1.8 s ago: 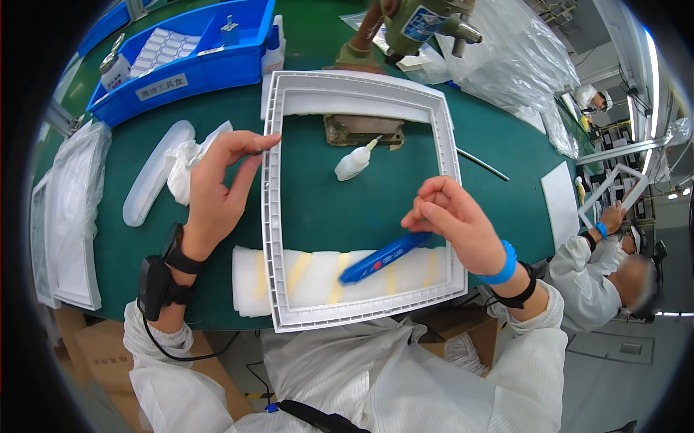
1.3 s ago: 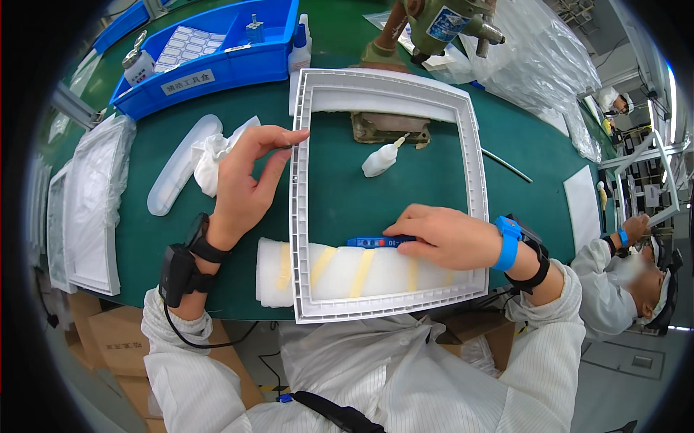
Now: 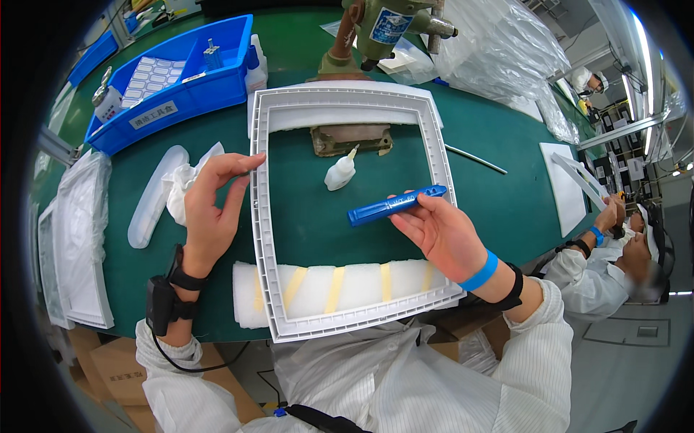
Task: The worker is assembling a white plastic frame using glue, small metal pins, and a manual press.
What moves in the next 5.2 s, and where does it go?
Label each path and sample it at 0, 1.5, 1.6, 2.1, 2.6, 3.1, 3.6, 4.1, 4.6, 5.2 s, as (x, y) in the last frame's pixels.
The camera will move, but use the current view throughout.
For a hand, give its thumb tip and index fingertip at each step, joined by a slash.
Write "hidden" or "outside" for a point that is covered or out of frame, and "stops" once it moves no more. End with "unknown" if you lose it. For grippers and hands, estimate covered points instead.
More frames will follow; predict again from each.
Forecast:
blue pen-shaped tester: (397, 205) (469, 183) stops
press lever with cloth-wrapped handle: hidden hidden hidden outside outside outside (519, 31) (493, 62) (493, 59) (460, 81)
left hand: (241, 178)/(245, 166) (325, 81)/(327, 77) (337, 83)/(338, 78) (335, 82)/(333, 79) (344, 90)/(334, 85) (342, 94)/(337, 87) (346, 92)/(337, 84) stops
right hand: (425, 192)/(408, 194) (508, 48)/(498, 33) outside unknown

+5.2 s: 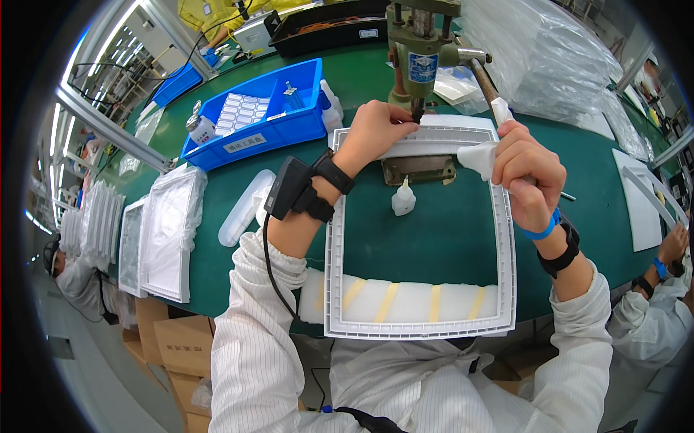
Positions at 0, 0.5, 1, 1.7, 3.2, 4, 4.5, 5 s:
white rectangular plastic frame: (420, 229) (420, 229) (420, 229) (420, 229) (417, 227) (420, 213) stops
press lever with cloth-wrapped handle: (499, 108) (485, 124) (483, 123) (487, 7) outside outside outside (441, 6)
small dark stick of metal pins: (414, 122) (415, 123) (416, 125) (440, 121) (292, 191) (305, 224) (361, 120) (396, 125)
left hand: (416, 128)/(407, 120) (415, 130)/(408, 121) (416, 130)/(407, 123) (403, 131)/(398, 124) (293, 191)/(296, 192) (305, 228)/(307, 226) (359, 128)/(358, 124) (415, 128)/(411, 121)
right hand: (515, 188)/(512, 186) (480, 192)/(478, 196) (471, 191)/(472, 195) outside (493, 155)/(500, 151) (461, 134)/(463, 127) outside outside

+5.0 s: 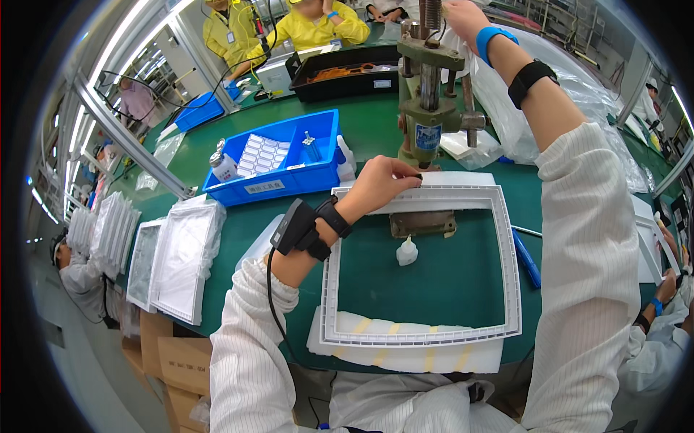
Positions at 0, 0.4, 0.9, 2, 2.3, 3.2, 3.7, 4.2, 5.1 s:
press lever with cloth-wrapped handle: (464, 60) (484, 55) (517, 82) (541, 114) (535, 83) (571, 178) (568, 181) (565, 179) (513, 185)
small dark stick of metal pins: (418, 176) (428, 175) stops
right hand: (453, 19)/(456, 16) outside (513, 0)/(497, 1) (544, 57)/(524, 51) (527, 23)/(509, 24) (553, 109)/(538, 98) (552, 131)/(538, 120) (554, 127)/(540, 117) (510, 229)/(497, 225)

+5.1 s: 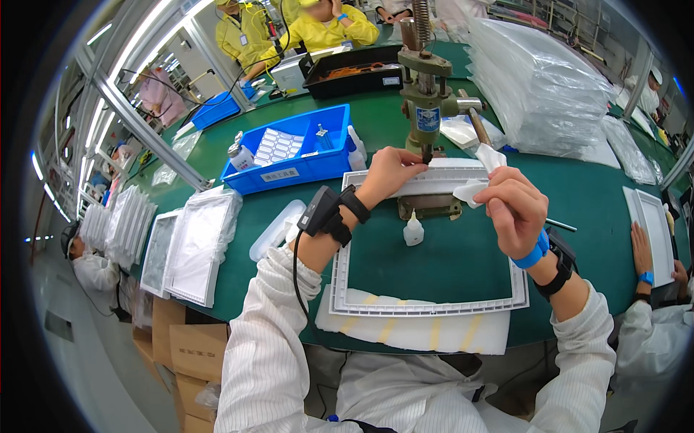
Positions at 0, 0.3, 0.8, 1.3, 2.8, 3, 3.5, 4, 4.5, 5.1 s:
press lever with cloth-wrapped handle: (488, 152) (491, 135) (492, 135) (490, 148) (488, 165) stops
right hand: (495, 200)/(482, 196) (512, 154)/(494, 160) (516, 147)/(497, 154) (510, 176)/(494, 180) (472, 221)/(475, 224) (466, 223)/(472, 226) (462, 219)/(469, 223) (461, 217)/(469, 221) stops

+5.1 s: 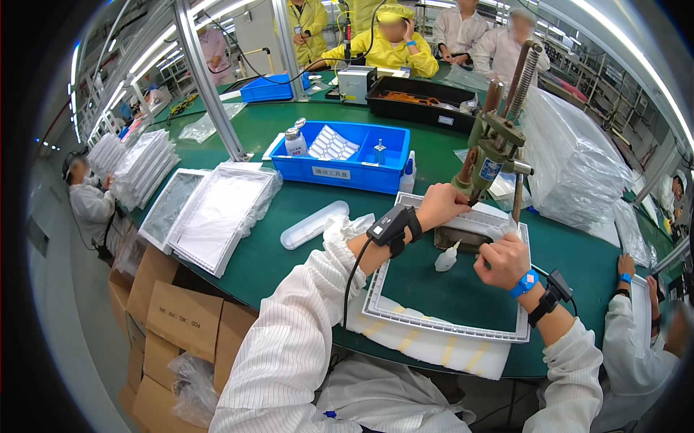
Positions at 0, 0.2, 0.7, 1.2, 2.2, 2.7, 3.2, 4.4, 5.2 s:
white rectangular plastic frame: (450, 267) (450, 267) (450, 267) (450, 267) (450, 267) (450, 267) (453, 272) (442, 282) (452, 289)
press lever with cloth-wrapped handle: (515, 219) (515, 218) (515, 218) (516, 218) (532, 200) (529, 121) (522, 122) stops
small dark stick of metal pins: (470, 205) (471, 204) (471, 205) (471, 204) (462, 202) (469, 204) (423, 210) (365, 304) (371, 324)
left hand: (469, 210)/(465, 202) (469, 210)/(465, 203) (469, 210)/(465, 203) (469, 210)/(465, 203) (463, 207)/(458, 200) (466, 206)/(463, 201) (429, 205)/(427, 200) (362, 297)/(366, 297) (369, 321)/(377, 321)
right hand: (484, 254)/(491, 260) (485, 254)/(491, 260) (484, 254)/(490, 259) (484, 254)/(491, 260) (522, 230)/(521, 235) (530, 75)/(519, 72) (518, 297)/(527, 297) (473, 215)/(473, 202) (478, 220)/(477, 210)

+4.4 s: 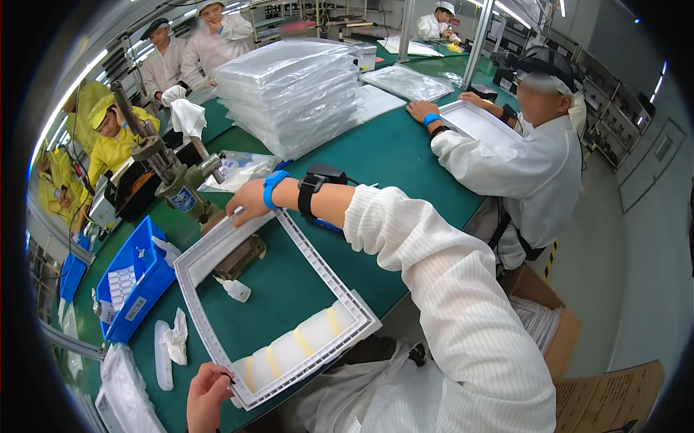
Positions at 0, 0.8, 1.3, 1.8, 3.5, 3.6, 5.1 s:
white rectangular plastic frame: (267, 301) (277, 299) (275, 289) stops
press lever with cloth-wrapped handle: (193, 128) (193, 128) hidden hidden (173, 153) (172, 155) (170, 168)
small dark stick of metal pins: (231, 382) (244, 393) (197, 305) hidden (221, 227) stops
left hand: (224, 380)/(226, 377) (240, 394)/(246, 387) (198, 311)/(201, 308) (203, 241)/(202, 237) (224, 231)/(218, 229) stops
right hand: (234, 230)/(229, 217) (240, 229)/(236, 220) (246, 221)/(241, 213) (245, 155)/(248, 153) (182, 87)/(182, 81) (183, 90)/(182, 84) (180, 105)/(178, 98)

